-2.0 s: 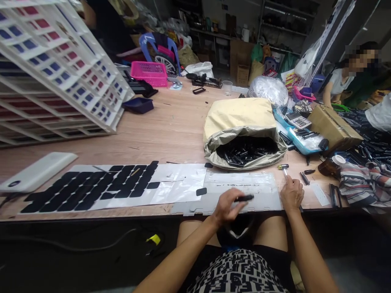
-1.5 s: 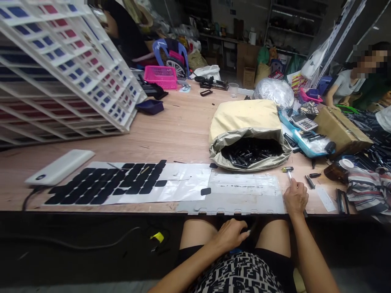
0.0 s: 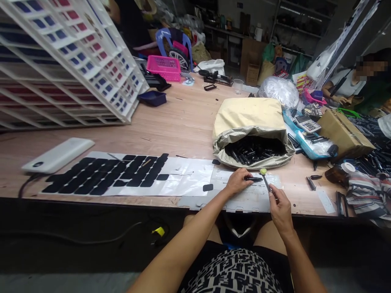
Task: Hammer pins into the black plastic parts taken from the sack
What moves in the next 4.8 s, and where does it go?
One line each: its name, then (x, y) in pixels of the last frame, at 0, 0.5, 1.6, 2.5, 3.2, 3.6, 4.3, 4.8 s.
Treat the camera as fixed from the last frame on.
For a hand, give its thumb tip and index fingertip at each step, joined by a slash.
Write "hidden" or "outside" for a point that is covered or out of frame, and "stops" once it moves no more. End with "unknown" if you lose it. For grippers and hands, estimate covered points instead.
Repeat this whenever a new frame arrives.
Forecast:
small yellow-tipped hammer: (268, 185) (260, 184) (287, 180) (288, 179) (288, 180) (288, 180) (254, 188) (272, 182)
right hand: (272, 193)/(270, 184) (264, 193)/(260, 184) (289, 188)/(287, 181) (290, 188)/(291, 181) (290, 189)/(290, 182) (291, 188)/(290, 182) (261, 196)/(257, 186) (276, 191)/(274, 181)

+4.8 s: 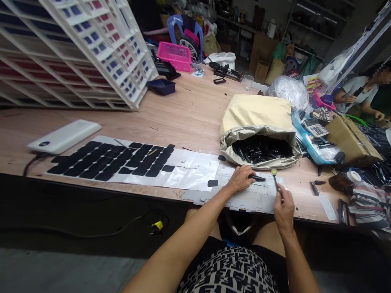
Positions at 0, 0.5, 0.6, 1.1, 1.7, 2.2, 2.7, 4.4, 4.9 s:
small yellow-tipped hammer: (277, 185) (294, 181) (294, 180) (294, 182) (294, 181) (294, 181) (276, 187) hidden (297, 180)
black plastic part: (257, 178) (259, 177) (260, 196) hidden hidden hidden hidden hidden hidden
black plastic part: hidden hidden hidden hidden hidden (254, 179) (253, 179) (318, 197) hidden
left hand: (254, 180)/(256, 178) (255, 182)/(256, 181) (255, 201)/(257, 198) (247, 234)/(245, 230) (244, 153)/(238, 155) (253, 181)/(252, 178) (255, 182)/(254, 178) (312, 198)/(311, 192) (244, 222)/(240, 228)
right hand: (280, 194)/(278, 184) (296, 189)/(296, 182) (296, 189)/(296, 182) (295, 189)/(297, 183) (295, 190)/(296, 183) (294, 190)/(296, 183) (281, 195)/(279, 185) unknown

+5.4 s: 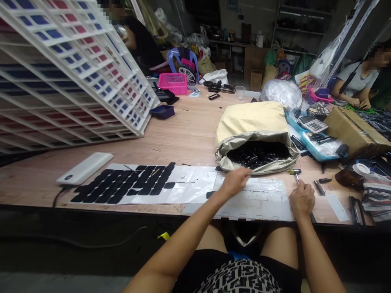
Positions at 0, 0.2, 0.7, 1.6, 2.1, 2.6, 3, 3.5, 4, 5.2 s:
small yellow-tipped hammer: (298, 180) (298, 180) (298, 180) (268, 192) (266, 192) (298, 185) (300, 179) stops
left hand: (248, 180)/(253, 178) (240, 165)/(247, 164) (256, 184)/(257, 180) (257, 188)/(258, 185) (257, 188)/(258, 184) (257, 187)/(257, 185) (257, 186)/(258, 183) (246, 234)/(244, 237) (253, 178)/(254, 176) (252, 188)/(252, 184)
right hand: (299, 188)/(300, 182) (299, 188)/(300, 182) (299, 189)/(300, 183) (273, 200)/(270, 192) (269, 200)/(266, 191) (300, 192)/(299, 184) (302, 186)/(302, 180) stops

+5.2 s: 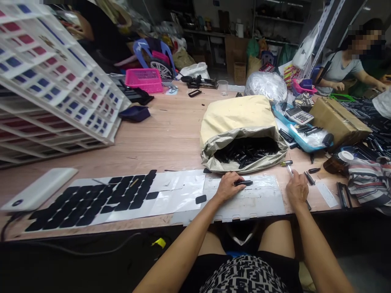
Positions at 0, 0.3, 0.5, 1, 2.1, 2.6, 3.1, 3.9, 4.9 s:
small yellow-tipped hammer: (291, 172) (273, 182) (254, 188) (256, 189) (288, 169) (288, 167) (288, 168) (288, 168) (250, 189)
black plastic part: (244, 182) (245, 182) (244, 180) (244, 181) (244, 234) hidden hidden hidden hidden
left hand: (245, 184)/(244, 181) (245, 184)/(245, 180) (245, 183)/(246, 179) (245, 183)/(246, 179) (244, 235)/(244, 237) (248, 172)/(247, 174) (240, 165)/(239, 163) (244, 184)/(244, 180) (246, 182)/(246, 181)
right hand: (294, 178)/(294, 171) (277, 189)/(274, 179) (260, 197)/(254, 185) (262, 196)/(256, 185) (289, 175)/(289, 168) (289, 175)/(289, 169) (289, 176)/(289, 169) (289, 176)/(289, 169) (257, 196)/(252, 185)

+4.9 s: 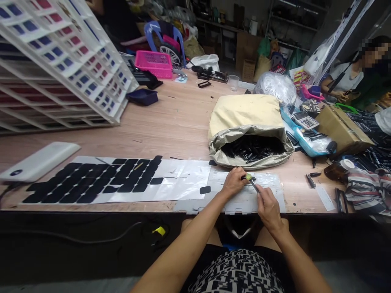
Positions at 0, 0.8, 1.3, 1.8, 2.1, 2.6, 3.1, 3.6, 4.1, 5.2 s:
small yellow-tipped hammer: (255, 186) (294, 173) (292, 171) (292, 171) (292, 170) (291, 172) (290, 172) (292, 170) (293, 171) (258, 191)
black plastic part: (244, 177) (249, 179) (253, 186) hidden hidden hidden hidden hidden hidden hidden
left hand: (250, 180)/(250, 179) (250, 181)/(250, 179) (253, 190)/(254, 191) unknown
right hand: (261, 194)/(257, 183) (296, 179)/(294, 173) (294, 178)/(294, 172) (293, 177)/(294, 171) (292, 177)/(294, 171) (291, 180)/(292, 173) (291, 180)/(293, 172) (293, 176)/(294, 170) (293, 177)/(294, 170) (262, 198)/(258, 188)

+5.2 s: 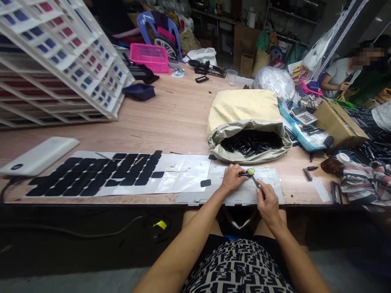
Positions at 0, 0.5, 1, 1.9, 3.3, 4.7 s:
small yellow-tipped hammer: (257, 183) (258, 184) (283, 170) (283, 170) (285, 173) (282, 171)
left hand: (247, 177)/(247, 174) (247, 176)/(247, 174) (247, 176)/(247, 174) (255, 211)/(256, 206) (247, 176)/(246, 172) (247, 178)/(246, 178)
right hand: (260, 190)/(256, 180) (264, 189)/(260, 180) (287, 177)/(285, 171) stops

